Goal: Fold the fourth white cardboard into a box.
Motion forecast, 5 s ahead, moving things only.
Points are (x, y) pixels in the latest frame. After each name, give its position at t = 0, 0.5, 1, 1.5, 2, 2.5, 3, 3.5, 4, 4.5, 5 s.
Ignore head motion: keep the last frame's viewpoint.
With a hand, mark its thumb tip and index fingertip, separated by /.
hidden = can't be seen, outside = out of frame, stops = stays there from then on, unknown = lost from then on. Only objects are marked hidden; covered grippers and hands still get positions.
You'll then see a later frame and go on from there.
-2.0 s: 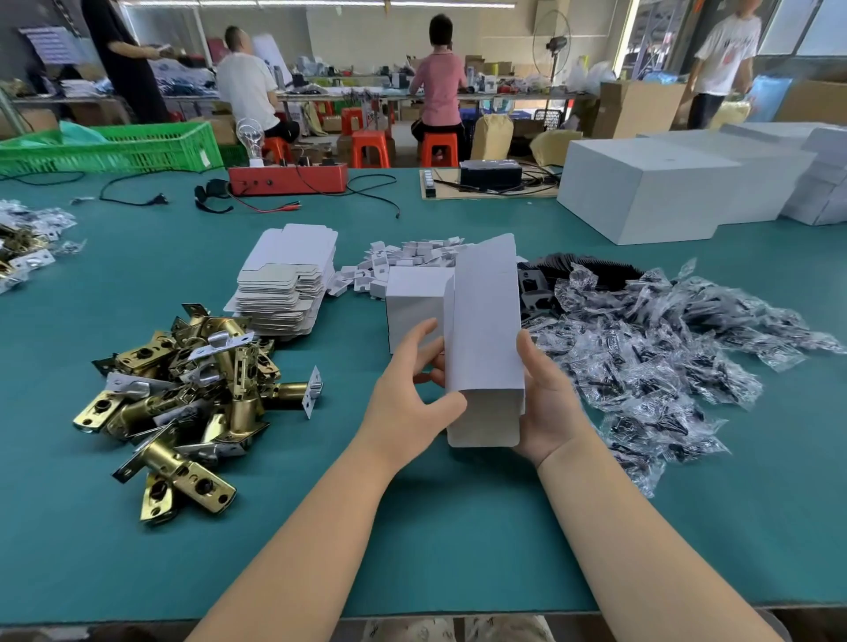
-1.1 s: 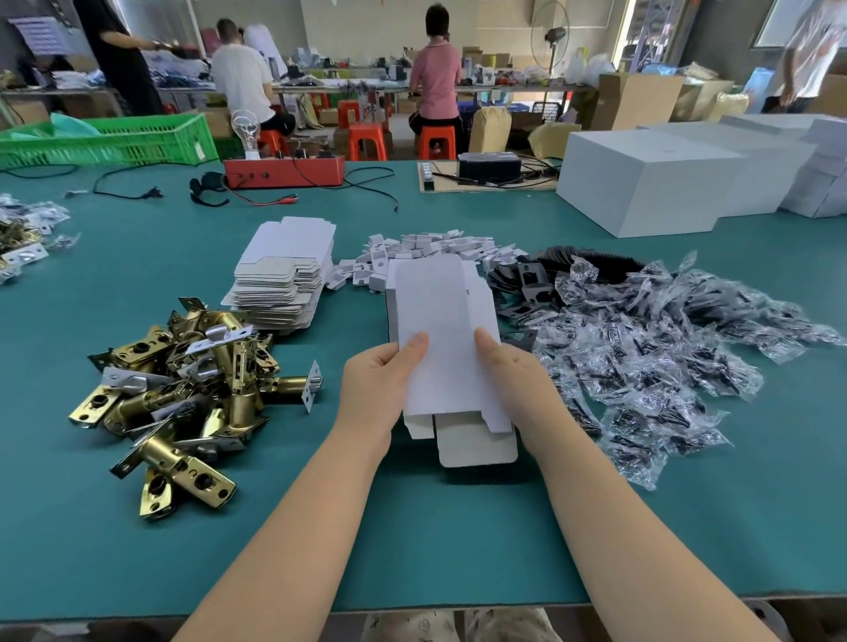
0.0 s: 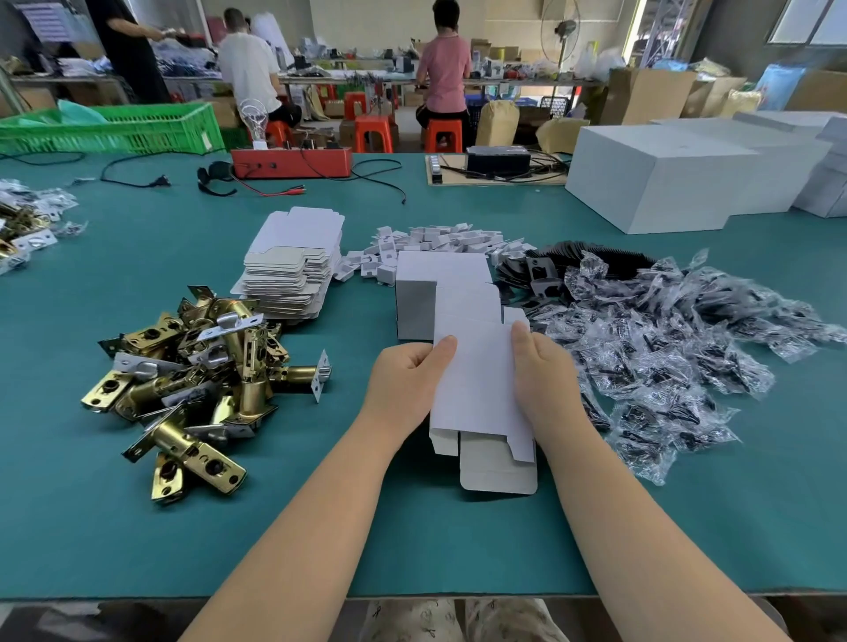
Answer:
white cardboard box: (479, 377) (495, 355) (465, 332) (455, 364) (466, 386) (526, 373) (491, 346) (494, 314) (508, 313) (499, 327) (483, 332)
left hand: (452, 337)/(415, 373) (470, 350)/(428, 397) (430, 330)/(423, 290) (432, 336)/(435, 292) (439, 335)/(462, 318) (464, 343)/(469, 313) (409, 312)/(418, 306) (417, 321)/(434, 299) (425, 333)/(429, 295) (428, 341)/(395, 284) (408, 299)/(432, 296)
right hand: (517, 322)/(525, 364) (538, 315)/(528, 338) (485, 327)/(468, 326) (461, 359)/(479, 294) (468, 345)/(470, 329) (473, 352)/(426, 350) (512, 331)/(467, 337) (534, 313)/(520, 318) (534, 320)/(524, 318) (497, 331)/(496, 330) (468, 339)/(471, 344)

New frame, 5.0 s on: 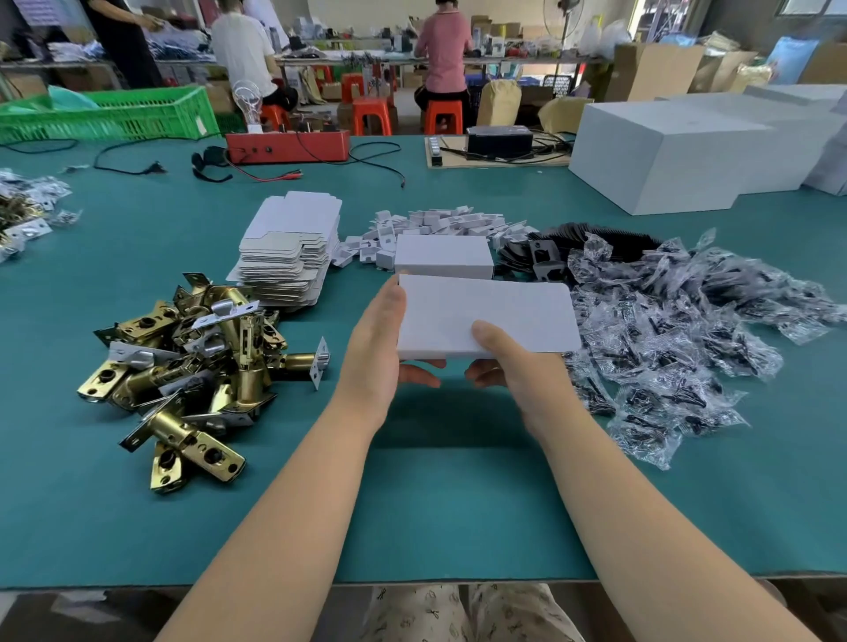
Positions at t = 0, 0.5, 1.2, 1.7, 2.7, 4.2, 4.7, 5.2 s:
white cardboard box: (484, 316) (492, 317) (486, 323) (480, 289) (479, 332) (473, 356) (460, 358) (458, 359)
left hand: (406, 283)/(432, 280) (402, 282)/(418, 262) (426, 315)/(404, 273) (439, 317)/(424, 301) (470, 368)/(475, 322) (456, 388)/(469, 343) (475, 352)/(465, 319) (438, 367)/(460, 309)
right hand: (469, 324)/(473, 329) (482, 323)/(484, 322) (461, 337)/(468, 341) (512, 302)/(516, 282) (513, 300)/(503, 282) (488, 305)/(494, 312) (460, 329)/(470, 303) (466, 325)/(467, 325)

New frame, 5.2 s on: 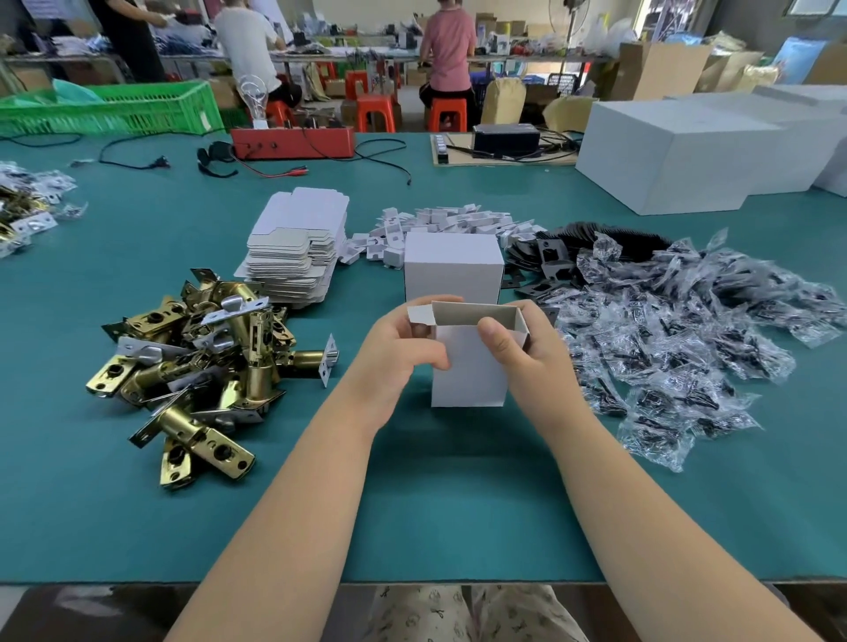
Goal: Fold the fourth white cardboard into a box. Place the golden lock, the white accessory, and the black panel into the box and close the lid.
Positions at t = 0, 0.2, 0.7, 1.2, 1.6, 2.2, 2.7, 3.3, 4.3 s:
white cardboard box: (470, 357) (470, 356) (461, 353) stops
golden lock latch: (261, 357) (261, 357) (257, 340) (323, 313) (435, 239) (460, 266) (457, 279) hidden hidden
left hand: (450, 366)/(472, 308) (445, 365)/(477, 310) (277, 330)/(247, 323) (326, 289)/(316, 271) (423, 218)/(425, 187) (455, 247)/(454, 217) (456, 273)/(460, 243) (454, 320)/(456, 327) (445, 313)/(441, 289)
right hand: (479, 324)/(479, 324) (478, 325)/(485, 321) (462, 333)/(498, 304) (467, 334)/(495, 301) (461, 337)/(483, 303) (461, 337)/(483, 306) (469, 332)/(487, 303) (466, 335)/(481, 306) (544, 260)/(528, 250)

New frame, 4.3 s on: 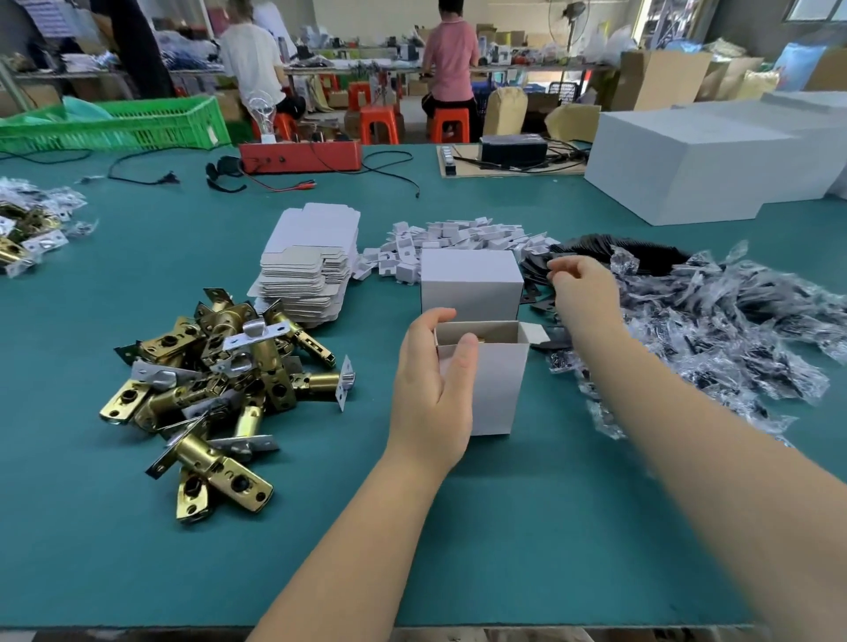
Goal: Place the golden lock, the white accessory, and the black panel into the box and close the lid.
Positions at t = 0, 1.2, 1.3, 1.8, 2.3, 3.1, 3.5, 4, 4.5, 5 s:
white plastic accessory: hidden (527, 229) (535, 223) (520, 294) (508, 318) hidden hidden hidden hidden hidden
black strike panel: (556, 340) (556, 340) (556, 340) (556, 340) (548, 344) (541, 348) (567, 317) (501, 305) (469, 322) (477, 294)
left hand: (469, 338)/(463, 312) (463, 336)/(460, 311) (464, 337)/(461, 313) (470, 339)/(467, 312) (462, 338)/(470, 309) (469, 347)/(467, 308) (470, 349)/(468, 308) (471, 346)/(469, 308) (443, 313)/(473, 331) (438, 361)/(474, 315)
right hand: (562, 276)/(545, 266) (529, 227)/(527, 209) (540, 226)/(539, 196) (513, 283)/(522, 260) (522, 310)/(512, 295) (536, 348)/(537, 333) (574, 313)/(566, 309) (523, 288)/(511, 286) (520, 316)/(472, 291) (493, 292)/(485, 282)

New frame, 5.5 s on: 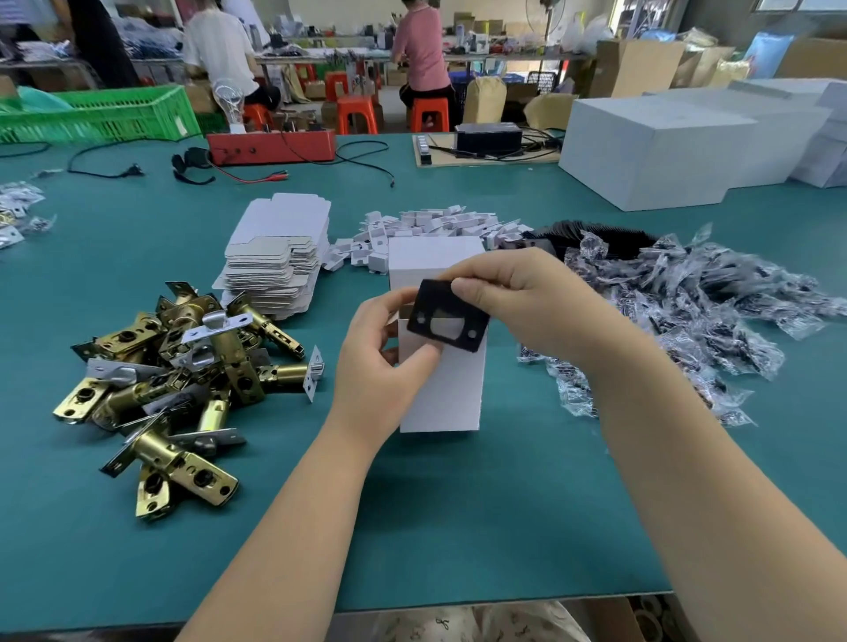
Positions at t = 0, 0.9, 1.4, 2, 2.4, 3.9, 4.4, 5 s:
small clear bag of screws: (532, 353) (532, 353) (532, 353) (532, 343) (484, 283) hidden hidden hidden
left hand: (431, 344)/(424, 291) (430, 347)/(426, 287) (430, 350)/(428, 289) (423, 358)/(441, 314) (422, 353)/(427, 288) (410, 321)/(420, 279) (430, 350)/(431, 308) (408, 330)/(429, 307)
right hand: (453, 283)/(426, 287) (434, 300)/(419, 312) (518, 334)/(539, 308) (519, 347)/(513, 325) (483, 260)/(484, 221) (477, 321)/(472, 263) (463, 342)/(454, 328) (460, 320)/(455, 307)

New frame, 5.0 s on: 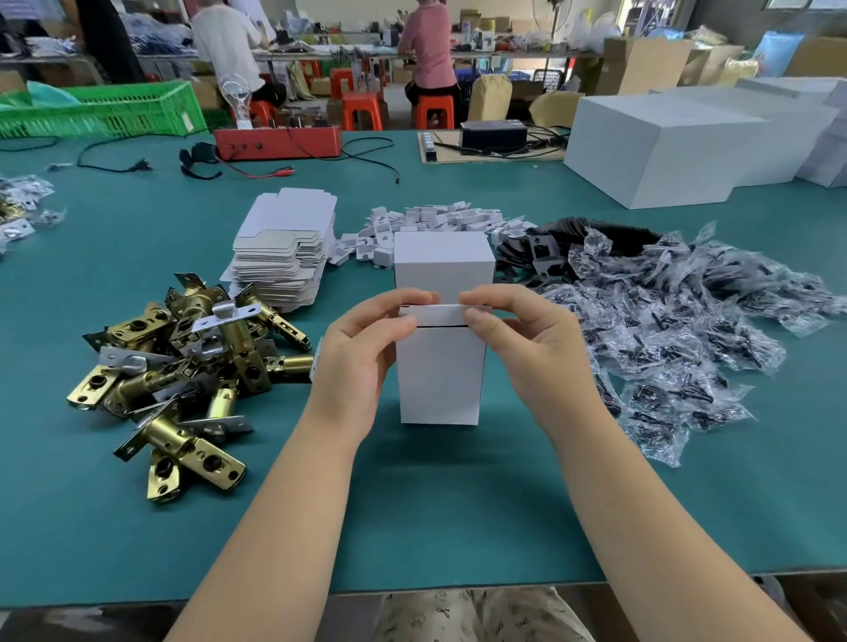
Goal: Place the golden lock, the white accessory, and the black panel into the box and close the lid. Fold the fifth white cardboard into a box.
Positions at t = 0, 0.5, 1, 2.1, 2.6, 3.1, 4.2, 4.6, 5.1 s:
white cardboard box: (441, 367) (440, 364) (441, 365) (442, 370) (442, 364) (420, 334) (445, 280) stops
left hand: (414, 321)/(435, 298) (409, 309)/(430, 290) (429, 309)/(438, 302) (432, 321)/(446, 315) (432, 346)/(444, 312) (377, 307)/(372, 287) (393, 265)/(388, 249) (391, 264)/(384, 253) (384, 269)/(394, 249)
right hand: (464, 311)/(460, 298) (466, 302)/(456, 292) (468, 305)/(456, 301) (465, 332)/(458, 321) (457, 348)/(457, 303) (444, 333)/(491, 298) (481, 260)/(493, 231) (479, 259)/(488, 237) (494, 255)/(488, 237)

